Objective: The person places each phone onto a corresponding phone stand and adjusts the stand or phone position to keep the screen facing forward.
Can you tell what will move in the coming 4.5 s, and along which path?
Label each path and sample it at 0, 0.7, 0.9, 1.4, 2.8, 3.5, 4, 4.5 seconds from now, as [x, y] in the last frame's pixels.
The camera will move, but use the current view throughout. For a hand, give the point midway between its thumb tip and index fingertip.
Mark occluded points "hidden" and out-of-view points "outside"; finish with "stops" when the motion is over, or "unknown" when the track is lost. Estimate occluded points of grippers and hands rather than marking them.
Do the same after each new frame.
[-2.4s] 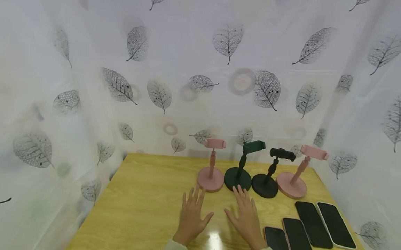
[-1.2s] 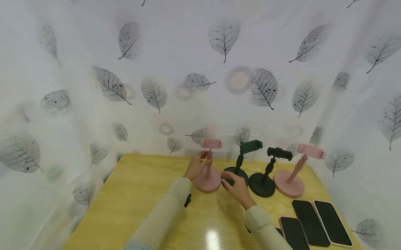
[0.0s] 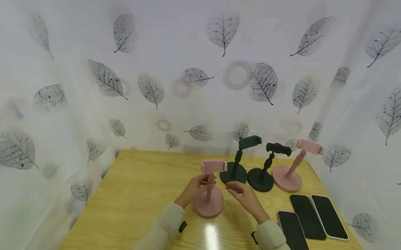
pink phone stand: [210, 190] [214, 203] [214, 203] [214, 204] [214, 205] [212, 202] stops
phone in a pink case: [273, 242] [273, 242] [273, 242] [273, 242] [273, 242] [273, 242] [273, 242] [262, 234]
left hand: [215, 182] [222, 197] [223, 196] [221, 199] [222, 198] [218, 192] stops
right hand: [226, 188] [219, 180] [211, 182] [204, 183] [210, 181] [258, 192] [258, 223] [261, 230]

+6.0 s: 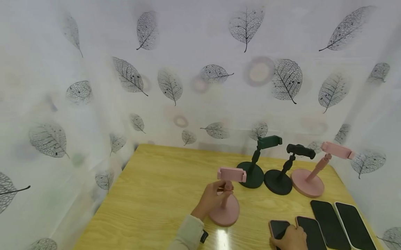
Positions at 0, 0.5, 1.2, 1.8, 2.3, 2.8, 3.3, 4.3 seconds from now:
pink phone stand: [226, 199] [226, 199] [226, 200] [225, 199] [226, 199] [226, 199] [226, 198] [224, 211]
phone in a pink case: [283, 240] [281, 228] [281, 222] [277, 222] [277, 216] [273, 203] [260, 187] [235, 177]
right hand: [279, 240] [277, 218] [278, 209] [272, 217] [275, 212] [269, 199] [253, 181] [228, 172]

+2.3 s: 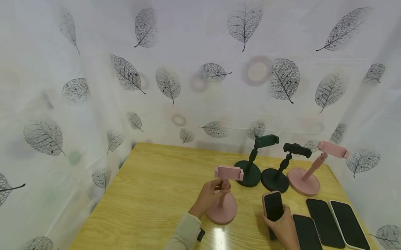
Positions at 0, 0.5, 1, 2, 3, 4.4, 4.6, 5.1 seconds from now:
pink phone stand: [223, 198] [223, 198] [223, 197] [221, 209] [221, 210] [219, 208] [219, 209] [221, 206]
phone in a pink case: [274, 214] [270, 201] [258, 185] [230, 174] [232, 177] [232, 178] [232, 178] [235, 176]
left hand: [230, 189] [230, 189] [230, 188] [225, 187] [225, 189] [220, 178] stops
right hand: [272, 210] [266, 198] [250, 180] [225, 170] [227, 173] [226, 174] [227, 174] [230, 173]

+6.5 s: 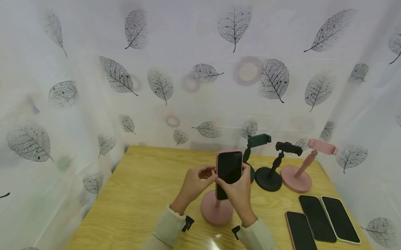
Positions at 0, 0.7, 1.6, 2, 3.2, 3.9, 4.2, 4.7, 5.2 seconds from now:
pink phone stand: [217, 204] [217, 203] [217, 203] [217, 206] [208, 203] [188, 192] [184, 182] [175, 160] [171, 151]
dark green phone stand: [245, 158] [245, 158] [245, 158] [245, 158] [245, 158] [244, 160] [243, 164] [238, 175] [225, 188]
phone in a pink case: [229, 174] [227, 173] [226, 173] [225, 174] [212, 172] [187, 162] [182, 152] [172, 133] [167, 125]
left hand: [217, 172] [217, 172] [216, 169] [213, 168] [205, 185] [184, 185] [181, 175] [174, 153] [170, 145]
right hand: [225, 170] [225, 170] [229, 162] [228, 163] [252, 190] [244, 152] [241, 156] [235, 168] [222, 181]

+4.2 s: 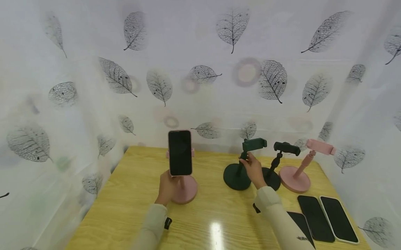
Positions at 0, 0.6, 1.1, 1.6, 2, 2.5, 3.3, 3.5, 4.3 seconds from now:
pink phone stand: [182, 182] [174, 160] [170, 152] stops
dark green phone stand: [241, 164] [237, 175] [224, 188] [221, 196] [220, 199] stops
phone in a pink case: [180, 153] [171, 133] [166, 126] stops
left hand: [180, 175] [173, 154] [169, 146] unknown
right hand: [240, 156] [234, 169] [221, 181] [217, 189] [217, 190] [216, 190] [216, 193] stops

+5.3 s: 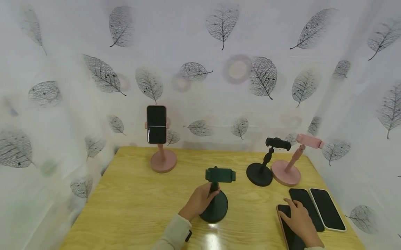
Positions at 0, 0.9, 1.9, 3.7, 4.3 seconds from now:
dark green phone stand: [214, 194] [207, 187] stops
phone in a pink case: [292, 228] [292, 227] [284, 225] [275, 217] [270, 209]
left hand: [219, 191] [213, 184] stops
right hand: [281, 206] [280, 214] [281, 222] [274, 217] [269, 206]

